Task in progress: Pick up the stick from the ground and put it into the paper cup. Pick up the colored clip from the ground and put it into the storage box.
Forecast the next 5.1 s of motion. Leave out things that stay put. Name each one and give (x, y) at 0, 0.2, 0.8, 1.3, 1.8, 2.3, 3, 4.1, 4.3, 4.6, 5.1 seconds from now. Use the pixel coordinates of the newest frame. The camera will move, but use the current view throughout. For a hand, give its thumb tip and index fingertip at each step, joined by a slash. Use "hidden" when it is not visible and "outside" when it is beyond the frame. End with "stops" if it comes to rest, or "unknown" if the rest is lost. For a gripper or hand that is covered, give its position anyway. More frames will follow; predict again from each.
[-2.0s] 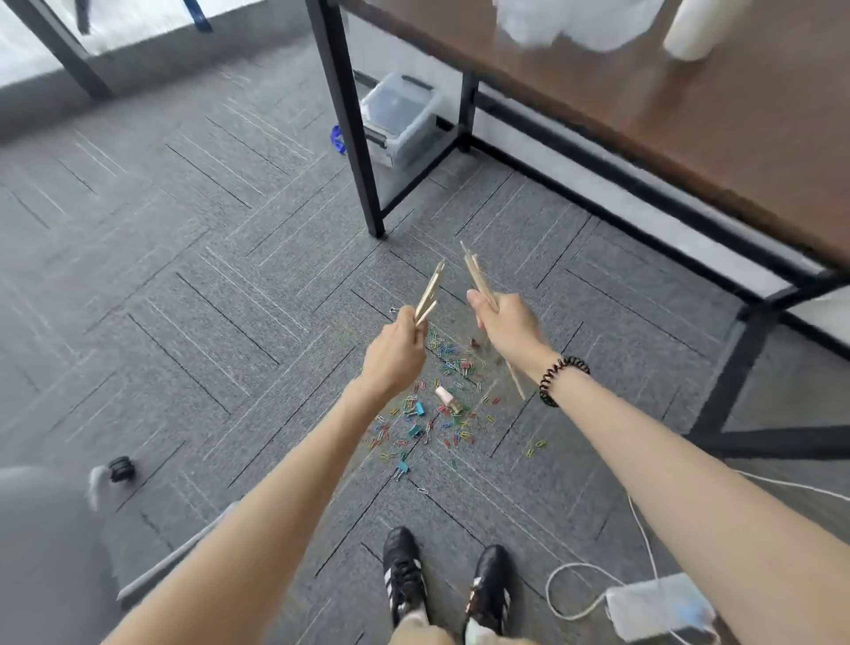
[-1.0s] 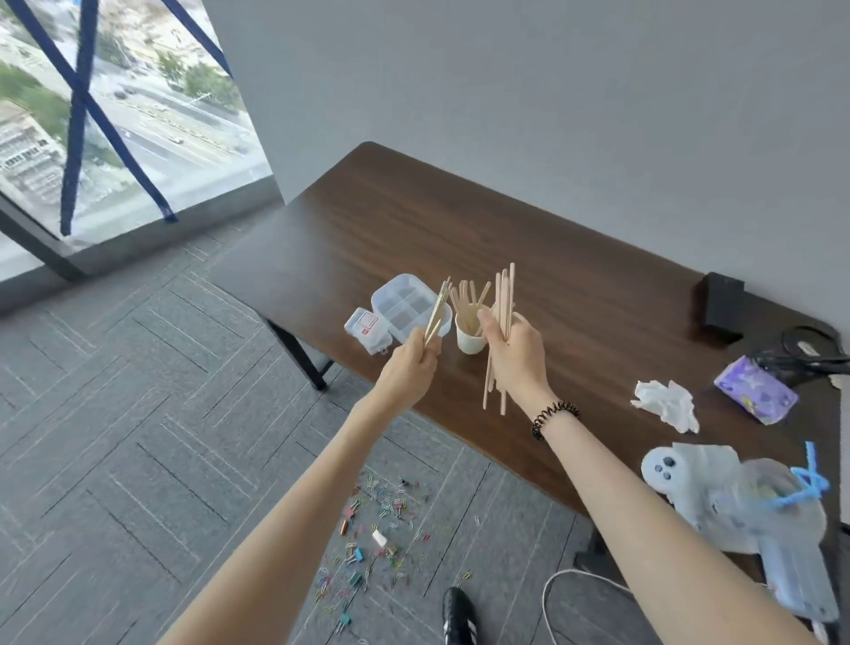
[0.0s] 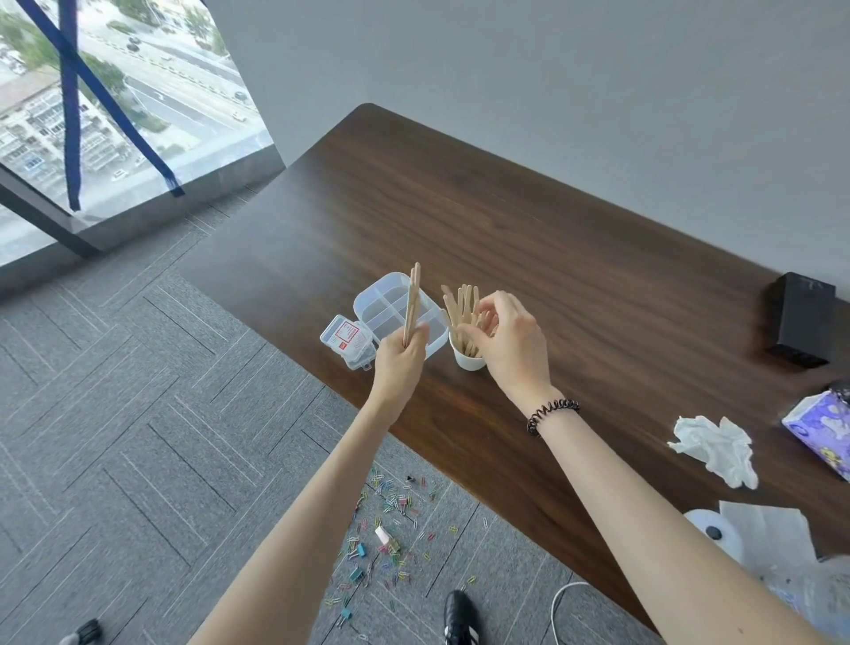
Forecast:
small bunch of wooden sticks: (412, 306) (402, 297) (450, 308) (456, 326) hidden hidden hidden hidden hidden hidden hidden
larger bunch of wooden sticks: (471, 319) (491, 337) (491, 337) (491, 337) (491, 337) (491, 337) (491, 337) hidden hidden hidden hidden
yellow binder clip: hidden hidden hidden hidden hidden hidden hidden (390, 558) (391, 555) (394, 550) (371, 576)
left hand: (424, 321)/(417, 351) (420, 300)/(425, 337) (463, 301)/(470, 297) (477, 342)/(463, 301) (468, 333)/(472, 291) (474, 352)/(482, 302) (308, 616)/(322, 560) (366, 586)/(370, 562) (359, 581)/(367, 562) (354, 576)/(356, 570) (345, 597)/(338, 594)
right hand: (461, 326)/(482, 315) (482, 328)/(495, 303) (471, 369)/(490, 331) (459, 368)/(463, 337) (475, 374)/(498, 319) (512, 366)/(510, 308) (355, 634)/(350, 574) (396, 565)/(390, 551) (393, 552)/(392, 538) (392, 551)/(393, 544) (360, 569)/(362, 567)

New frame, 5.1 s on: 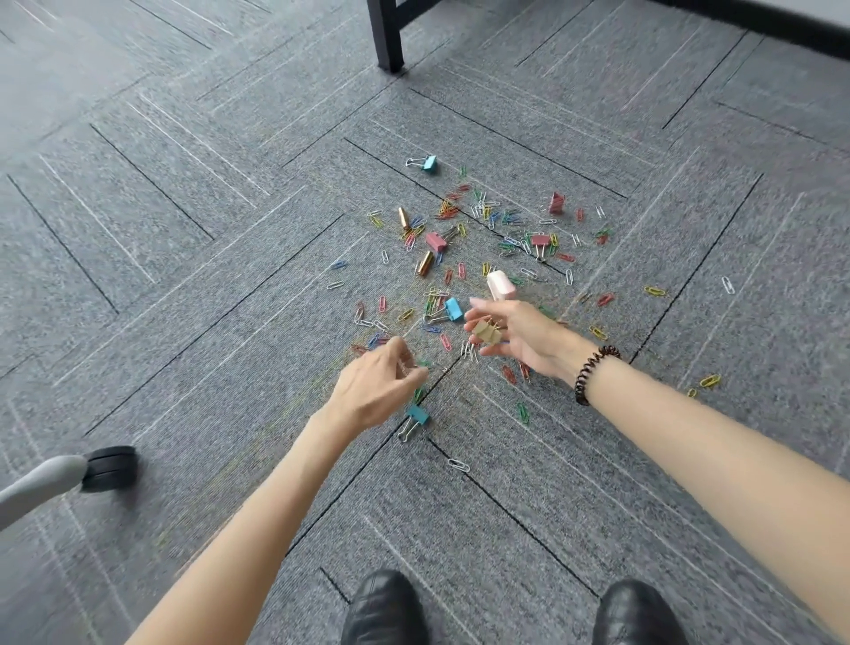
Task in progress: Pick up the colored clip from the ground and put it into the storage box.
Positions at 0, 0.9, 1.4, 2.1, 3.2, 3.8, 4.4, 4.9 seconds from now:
blue binder clip: (453, 310) (459, 315) (502, 272) (540, 251) hidden (547, 201) hidden hidden
dark pink binder clip: (556, 203) (556, 203) (556, 203) (556, 203) (522, 199) (518, 193) hidden hidden
left hand: (427, 366)/(407, 367) (416, 334)/(398, 355) (422, 263)/(421, 261) (450, 241)/(432, 230) (427, 175)/(431, 135) (447, 159)/(438, 155) unknown
right hand: (468, 306)/(463, 319) (447, 323)/(453, 305) (479, 258)/(487, 258) (518, 230)/(521, 237) (528, 199)/(533, 197) (523, 195)/(528, 192) unknown

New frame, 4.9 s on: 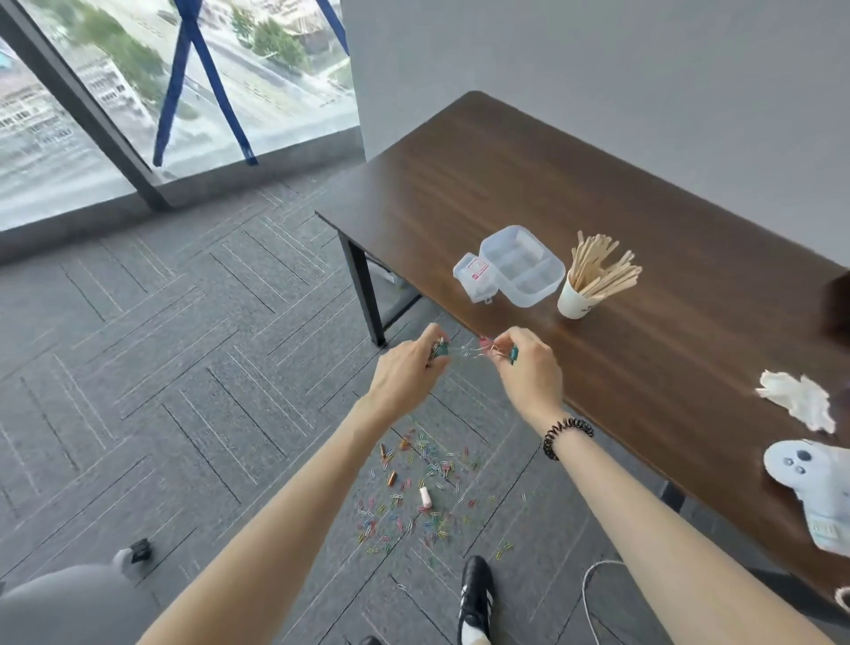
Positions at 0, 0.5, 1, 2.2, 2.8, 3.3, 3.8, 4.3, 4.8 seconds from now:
light teal binder clip: (440, 348) (472, 284) (485, 268) (505, 284) stops
dark pink binder clip: (486, 343) (533, 271) (529, 289) hidden hidden hidden hidden hidden hidden
left hand: (446, 353)/(440, 341) (481, 286)/(472, 275) (492, 268)/(486, 260) (514, 261)/(507, 248) (503, 275)/(492, 255) (529, 271)/(528, 261) (509, 275)/(509, 252) (505, 278)/(516, 259) (489, 248)/(488, 228)
right hand: (492, 351)/(499, 352) (539, 278)/(544, 280) (525, 287)/(527, 288) (544, 279)/(553, 264) (541, 287)/(539, 279) (557, 294)/(554, 284) (520, 263)/(522, 255) (528, 263)/(527, 260) (549, 269)/(548, 271)

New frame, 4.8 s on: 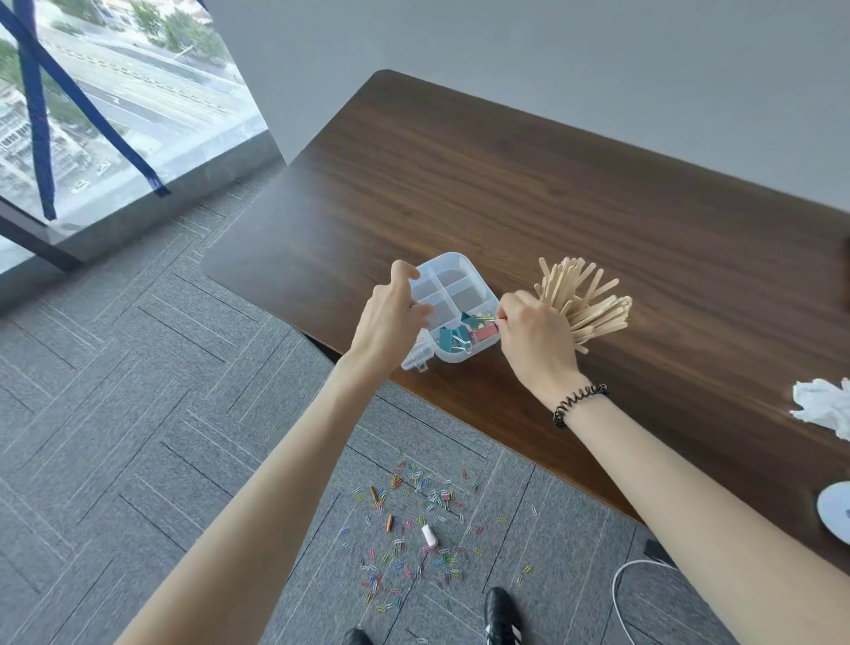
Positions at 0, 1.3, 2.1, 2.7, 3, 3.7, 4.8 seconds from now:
pale pink mini stapler: (429, 536) (429, 536) (429, 536) (429, 536) (429, 536) (429, 536) (426, 516)
left hand: (422, 303)/(414, 276) (440, 341)/(456, 323) (441, 403)/(439, 350) outside/(421, 589) outside/(429, 635) (416, 550)/(417, 528) (373, 487)/(362, 489)
right hand: (505, 315)/(505, 317) (494, 332)/(491, 323) (485, 386)/(481, 350) outside/(462, 604) outside (443, 551)/(441, 538) (424, 519)/(422, 513)

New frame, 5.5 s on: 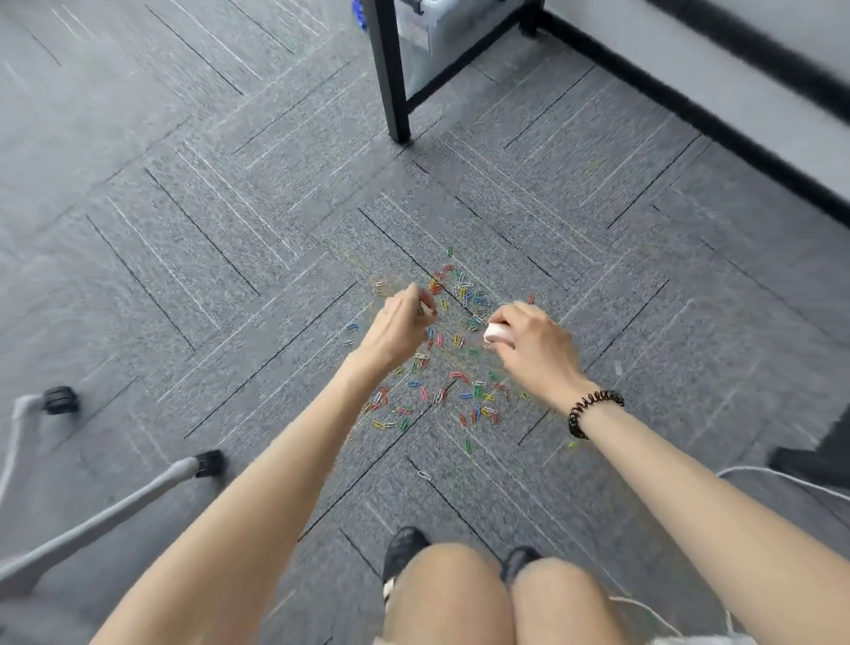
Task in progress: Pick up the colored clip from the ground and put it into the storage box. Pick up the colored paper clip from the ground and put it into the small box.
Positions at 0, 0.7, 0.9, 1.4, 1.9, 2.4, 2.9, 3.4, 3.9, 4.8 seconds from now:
pale pink mini stapler: (499, 334) hidden hidden hidden outside outside outside outside outside hidden
gold metal cylinder: (426, 309) hidden hidden hidden outside outside outside outside hidden hidden
small clear box with red label: outside outside outside outside outside outside outside hidden (463, 162) (383, 355)
small clear box with red label: outside outside outside outside outside outside outside hidden (505, 285) (418, 356)

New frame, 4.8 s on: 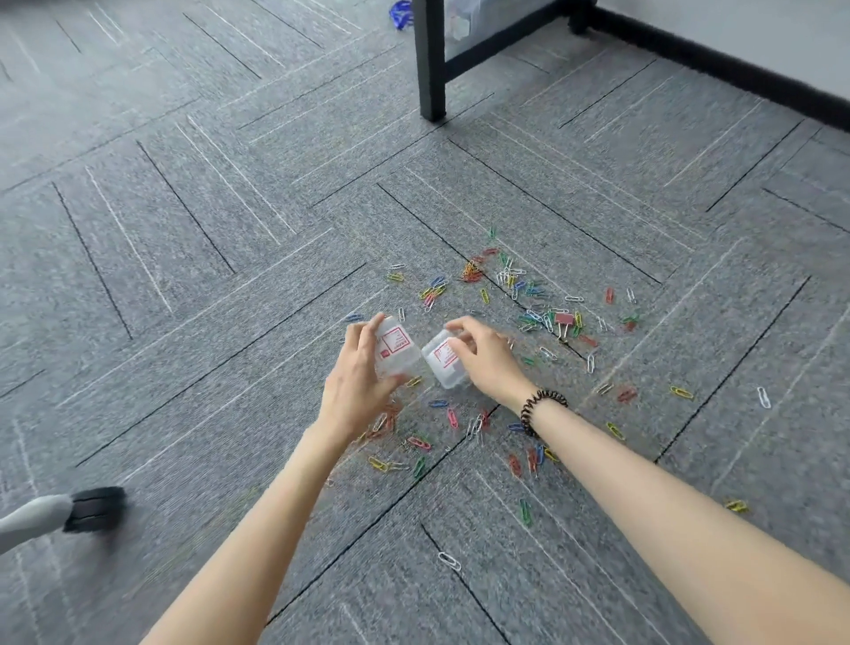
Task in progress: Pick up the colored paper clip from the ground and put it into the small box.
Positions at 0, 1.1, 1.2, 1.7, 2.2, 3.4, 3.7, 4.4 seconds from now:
small clear box with red label: (393, 344) (322, 364) stops
small clear box with red label: (446, 358) (345, 369) (354, 371) (370, 394) (363, 412) (295, 410) stops
few colored paper clips: hidden hidden hidden (378, 467) (378, 467) (378, 467) (376, 449) (382, 430)
small pinch of colored paper clips: hidden (371, 419) (371, 419) hidden hidden (313, 473) (320, 476) (361, 431)
left hand: (414, 376)/(381, 314) (364, 406)/(318, 349) (364, 403)/(324, 345) (373, 417)/(350, 384) (368, 440)/(338, 376) (325, 481)/(322, 469) (331, 479)/(320, 478) (366, 441)/(361, 409)
right hand: (454, 338)/(448, 329) (351, 393)/(345, 353) (363, 390)/(353, 352) (379, 409)/(361, 375) (366, 356)/(369, 369) (368, 422)/(357, 401) (361, 467)/(370, 424) (398, 438)/(397, 430)

